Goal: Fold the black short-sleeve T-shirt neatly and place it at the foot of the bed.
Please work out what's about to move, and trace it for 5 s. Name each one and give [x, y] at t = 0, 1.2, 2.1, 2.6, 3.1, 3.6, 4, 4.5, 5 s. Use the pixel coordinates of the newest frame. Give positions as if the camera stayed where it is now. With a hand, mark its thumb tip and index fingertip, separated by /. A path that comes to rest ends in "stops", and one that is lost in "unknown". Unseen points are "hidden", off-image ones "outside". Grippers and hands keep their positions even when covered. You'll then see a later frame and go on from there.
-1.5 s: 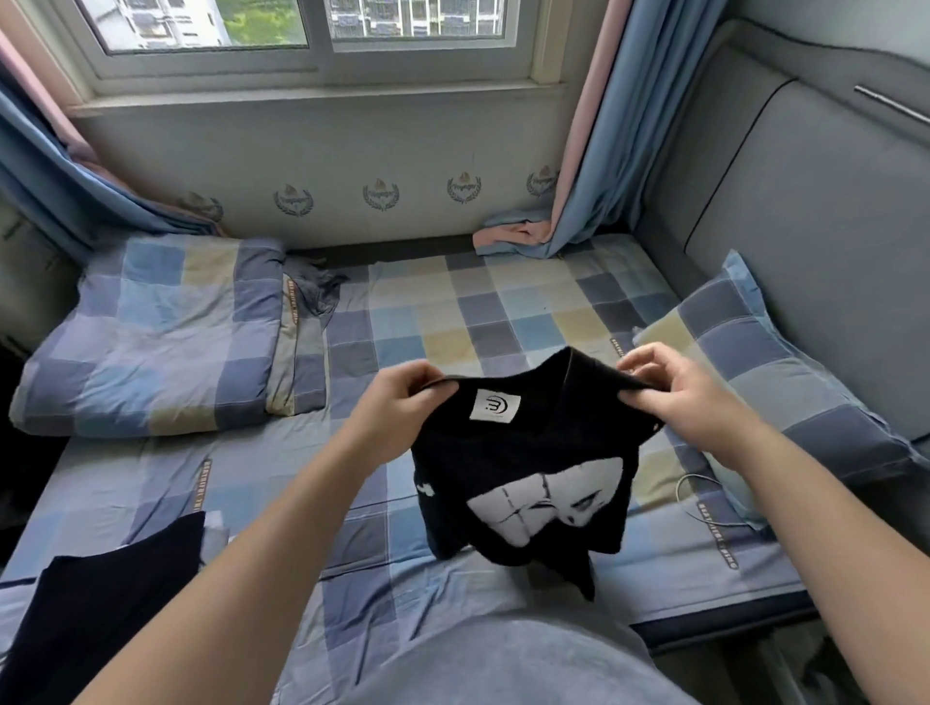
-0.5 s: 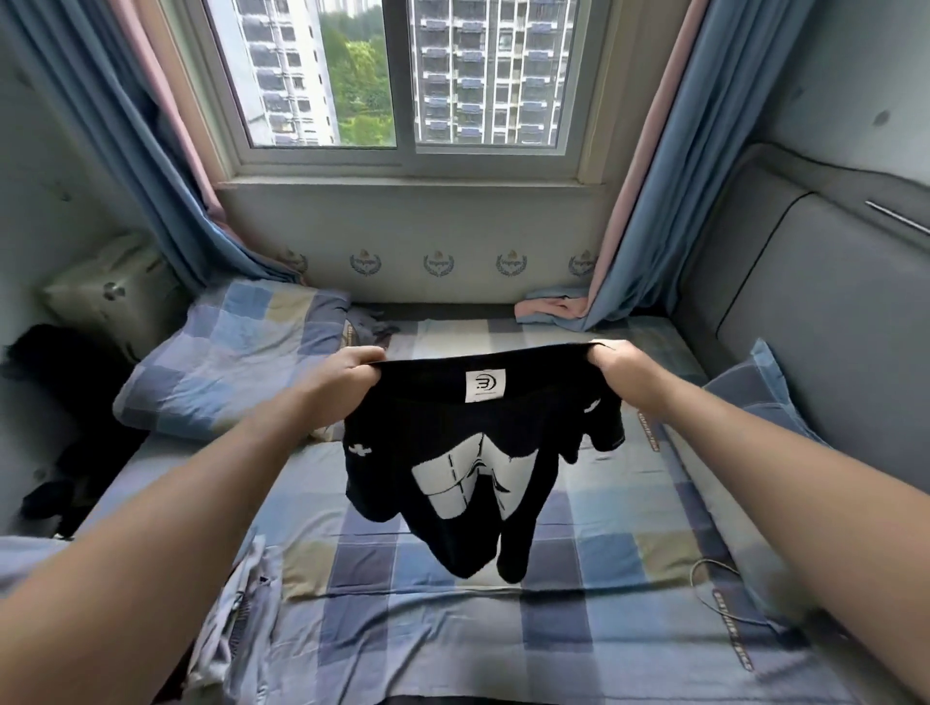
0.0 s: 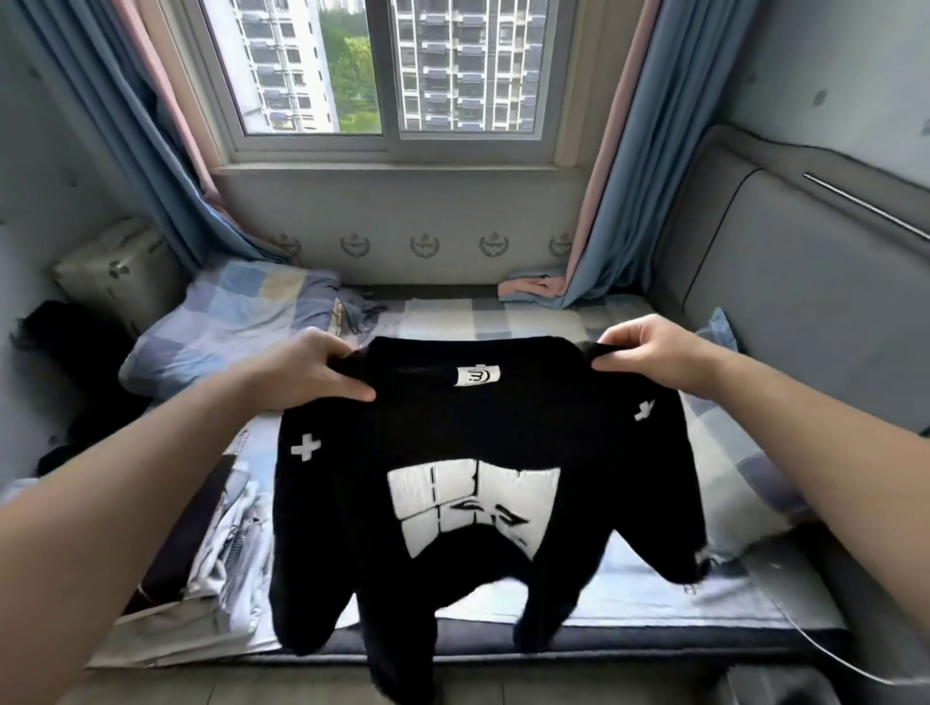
black short-sleeve T-shirt with white leaf print: [477, 501] [428, 464] [442, 478] [446, 479] [436, 487] [423, 483] stops
left hand: [376, 396]/[371, 386] [409, 472]/[403, 451] [478, 583]/[486, 556] [472, 574]/[476, 569] [361, 584]/[359, 574] [336, 574]/[334, 569] [316, 571]/[321, 562] [305, 580]/[312, 574] [323, 602]/[315, 600]
right hand: [594, 367]/[591, 370] [481, 462]/[497, 444] [547, 540]/[551, 544] [548, 562]/[556, 548] [461, 595]/[462, 571] [453, 571]/[451, 566] [455, 558]/[453, 551] [456, 572]/[454, 566] [451, 588]/[445, 588]

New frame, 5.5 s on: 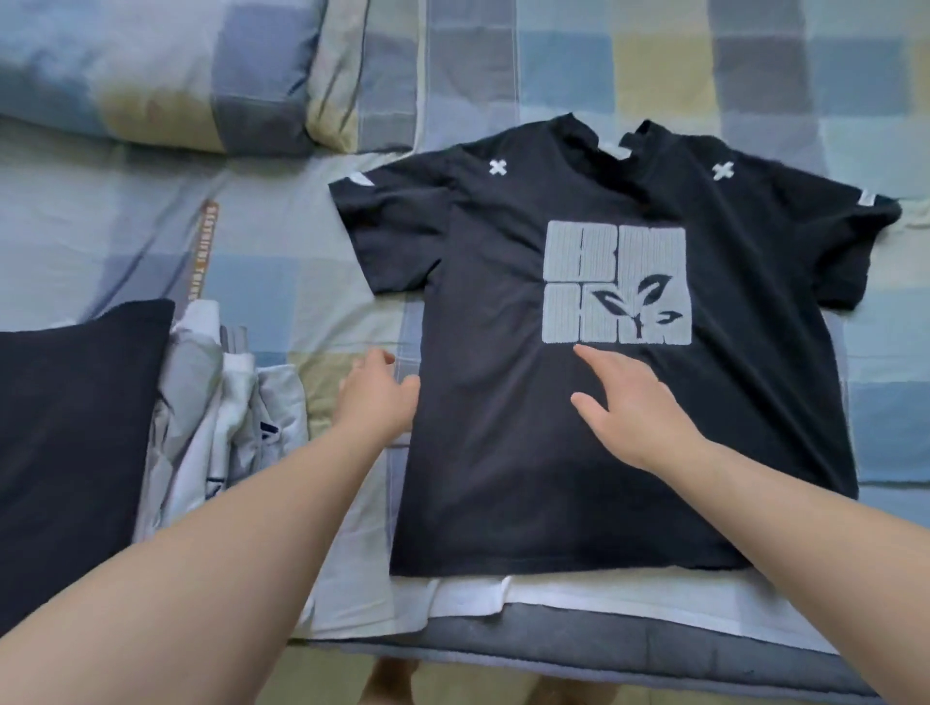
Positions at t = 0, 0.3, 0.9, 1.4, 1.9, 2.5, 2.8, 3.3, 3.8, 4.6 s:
black short-sleeve T-shirt with white leaf print: [618, 349] [596, 342] [605, 344] [605, 344] [605, 344] [616, 332] [617, 331] [617, 331] [610, 338] [602, 334]
left hand: [411, 372]/[389, 355] [392, 245]/[344, 252] [384, 207]/[354, 171] [636, 227]/[628, 197] [629, 226]/[604, 194] [627, 228]/[604, 197] [627, 227]/[603, 198] [626, 223]/[606, 196] [749, 248]/[741, 213] [741, 251]/[735, 216]
right hand: [577, 390]/[580, 342] [486, 297]/[497, 256] [461, 274]/[479, 237] [718, 230]/[746, 198] [609, 172]/[594, 146] [642, 141]/[646, 138] [653, 127]/[651, 114] [782, 205]/[803, 164] [847, 231]/[865, 249] [864, 243]/[873, 263]

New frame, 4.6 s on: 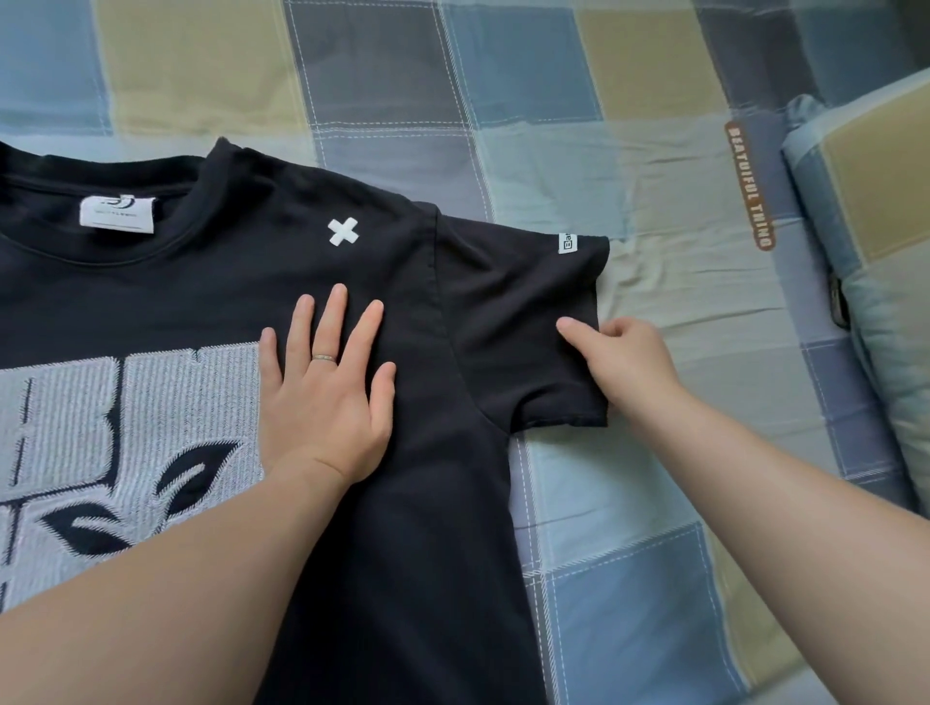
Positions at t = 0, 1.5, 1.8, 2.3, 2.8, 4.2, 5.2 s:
black short-sleeve T-shirt with white leaf print: [102, 596] [186, 585] [186, 585] [91, 615] [149, 600] [123, 633] outside
left hand: [380, 363]/[365, 302] outside outside outside outside outside outside
right hand: [558, 323]/[578, 348] [26, 516]/[63, 402] outside outside [16, 443]/[74, 365] outside outside

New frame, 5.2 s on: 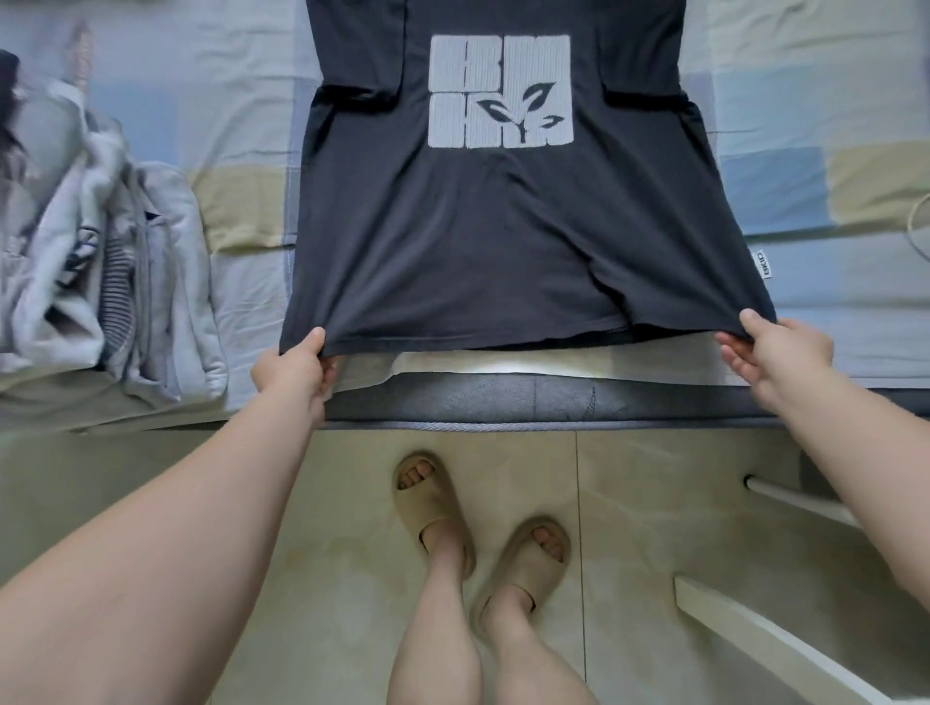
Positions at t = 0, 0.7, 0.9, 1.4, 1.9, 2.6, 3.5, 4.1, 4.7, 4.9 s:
black short-sleeve T-shirt with white leaf print: [504, 167] [527, 356] [511, 250] [491, 140] [491, 182] [491, 182] [478, 195] [478, 225] [484, 184] [490, 192]
left hand: [322, 330]/[308, 336] [141, 487]/[145, 482] [111, 306]/[125, 294] [221, 48]/[242, 48] [342, 154]/[302, 128] [338, 189]/[275, 163] [307, 267]/[286, 310] [323, 323]/[321, 331] [273, 172]/[280, 177] [301, 138]/[305, 147]
right hand: [745, 317]/[752, 320] outside outside [814, 31]/[788, 20] [545, 152]/[564, 125] [357, 138]/[344, 96] [674, 273]/[723, 279] [683, 300]/[688, 300] [727, 147]/[725, 150] [684, 126]/[684, 134]

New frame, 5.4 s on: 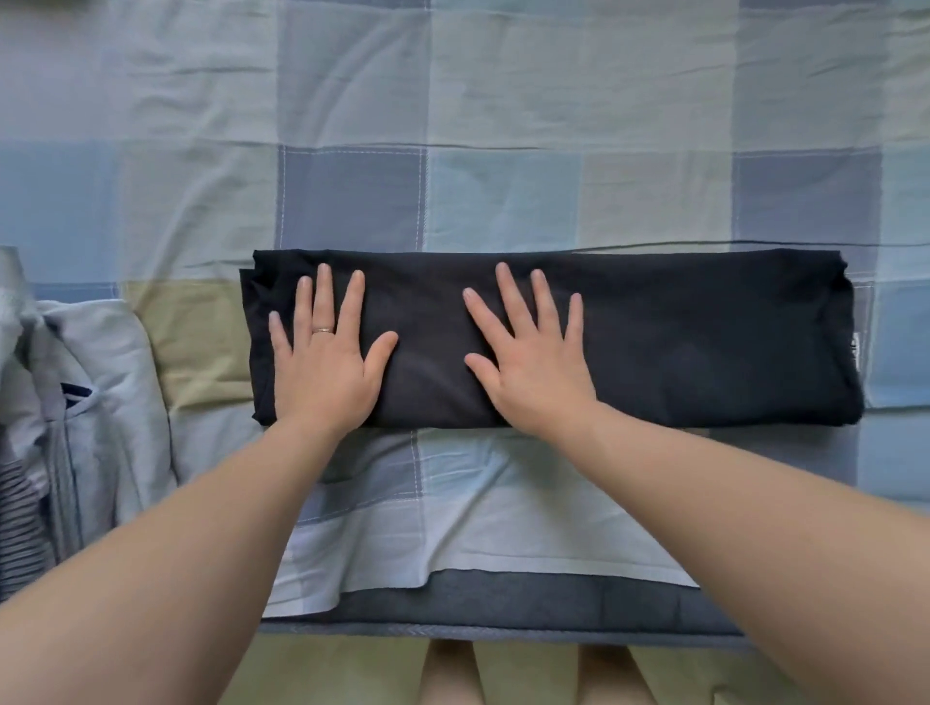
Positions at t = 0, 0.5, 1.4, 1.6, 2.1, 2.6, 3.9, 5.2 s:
black short-sleeve T-shirt with white leaf print: [552, 339] [555, 337] [795, 351] [808, 346] [781, 348] [709, 346] hidden outside
left hand: [385, 332]/[350, 275] [321, 320]/[234, 323] [718, 314]/[672, 314] [876, 320]/[855, 319] [786, 333]/[767, 290] [628, 319]/[570, 312] unknown
right hand: [474, 355]/[476, 291] [570, 341]/[578, 283] [850, 401]/[835, 354] [914, 399]/[891, 361] [897, 376]/[918, 309] [763, 351]/[780, 289] unknown

